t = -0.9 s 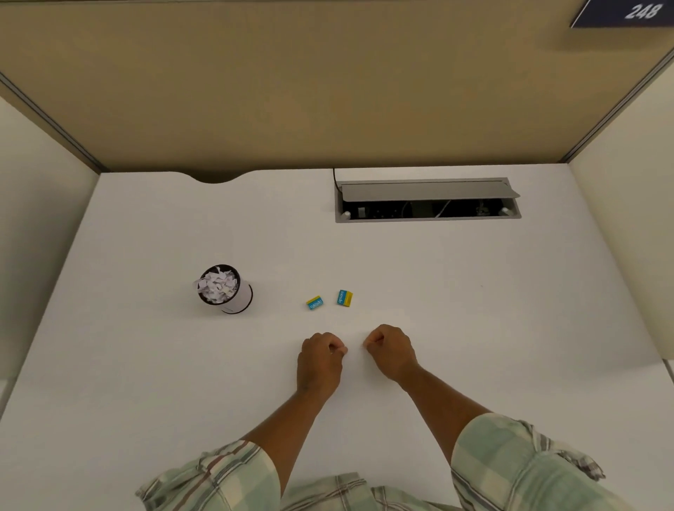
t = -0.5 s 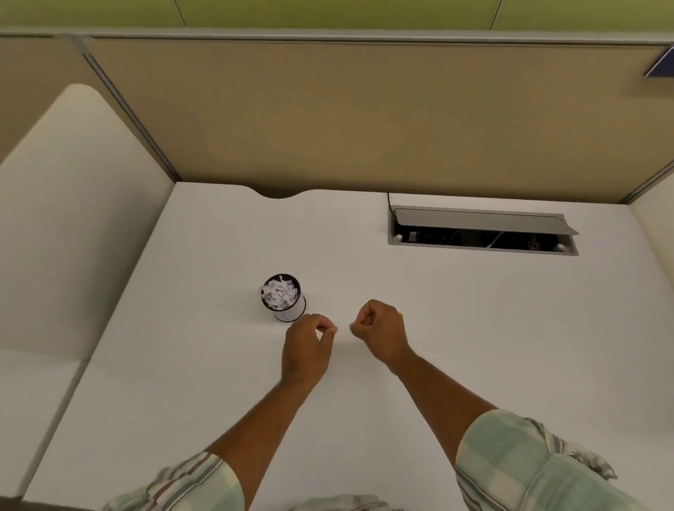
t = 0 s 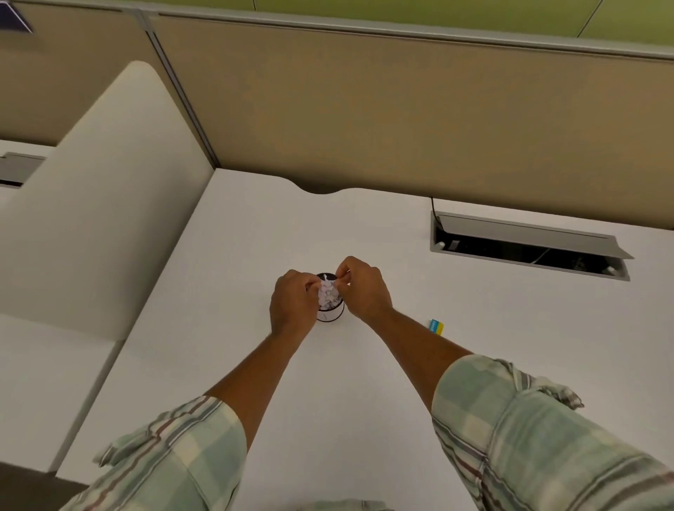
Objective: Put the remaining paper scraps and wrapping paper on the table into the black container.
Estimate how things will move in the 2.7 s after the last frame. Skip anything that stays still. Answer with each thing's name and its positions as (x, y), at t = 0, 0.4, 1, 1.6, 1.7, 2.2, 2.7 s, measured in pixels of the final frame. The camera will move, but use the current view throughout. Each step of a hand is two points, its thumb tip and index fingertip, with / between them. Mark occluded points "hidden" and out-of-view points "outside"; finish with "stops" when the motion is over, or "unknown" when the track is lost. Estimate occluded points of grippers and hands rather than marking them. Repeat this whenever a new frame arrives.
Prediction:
small blue and yellow wrapper: (408, 327) (408, 327) (408, 327) (408, 328) (406, 334) (376, 342) (318, 283)
wider blue and yellow wrapper: (436, 327) (436, 327) (436, 327) (433, 332) (434, 336) (402, 352) (329, 285)
left hand: (314, 283)/(318, 282) (327, 282)/(327, 286) (405, 322)/(400, 314) (409, 333)/(404, 328) (407, 338)/(404, 336) (369, 341)/(370, 340) (312, 289)/(311, 285)
right hand: (346, 281)/(341, 279) (347, 283)/(353, 284) (447, 317)/(448, 314) (433, 336)/(439, 333) (433, 339)/(440, 338) (410, 352)/(403, 347) (339, 285)/(335, 285)

